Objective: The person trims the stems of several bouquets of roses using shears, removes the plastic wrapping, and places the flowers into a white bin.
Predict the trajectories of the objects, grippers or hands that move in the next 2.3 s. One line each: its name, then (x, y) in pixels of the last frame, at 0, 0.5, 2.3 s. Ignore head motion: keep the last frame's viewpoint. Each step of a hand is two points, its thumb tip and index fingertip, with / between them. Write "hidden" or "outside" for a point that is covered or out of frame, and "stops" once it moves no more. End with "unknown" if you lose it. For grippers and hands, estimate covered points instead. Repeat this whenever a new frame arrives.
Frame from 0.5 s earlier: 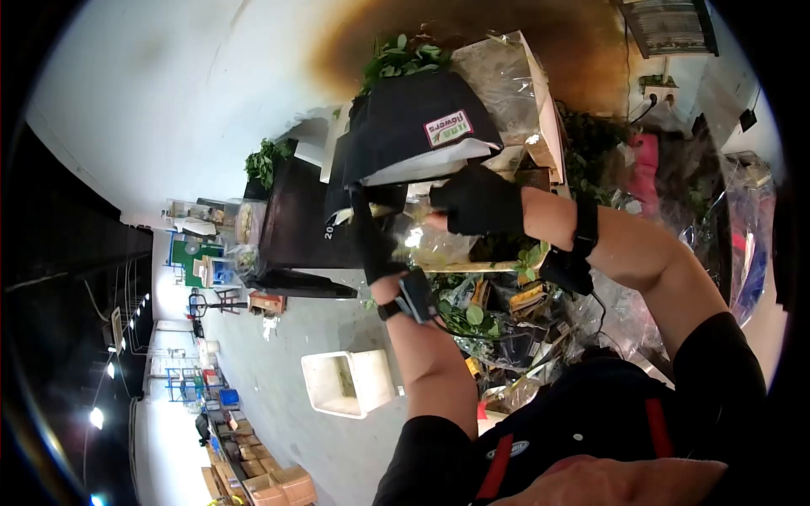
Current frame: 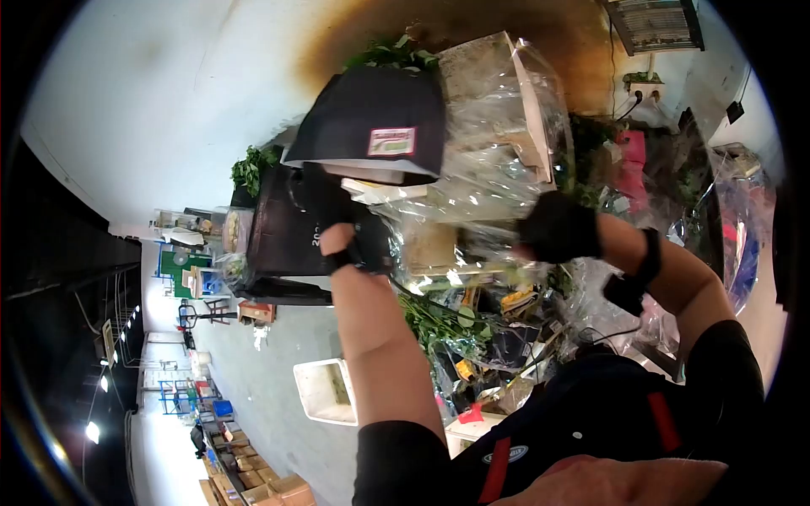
rose bouquet in black paper sleeve: (377, 120) (374, 142) hidden
clear plastic wrapping: (487, 183) (617, 256) hidden
white plastic bin with water and leaves: hidden (482, 428) outside
left hand: (318, 164)/(310, 162) (370, 212)/(349, 193) outside
right hand: (522, 249)/(528, 237) (648, 252)/(654, 246) (514, 501)/(517, 500)

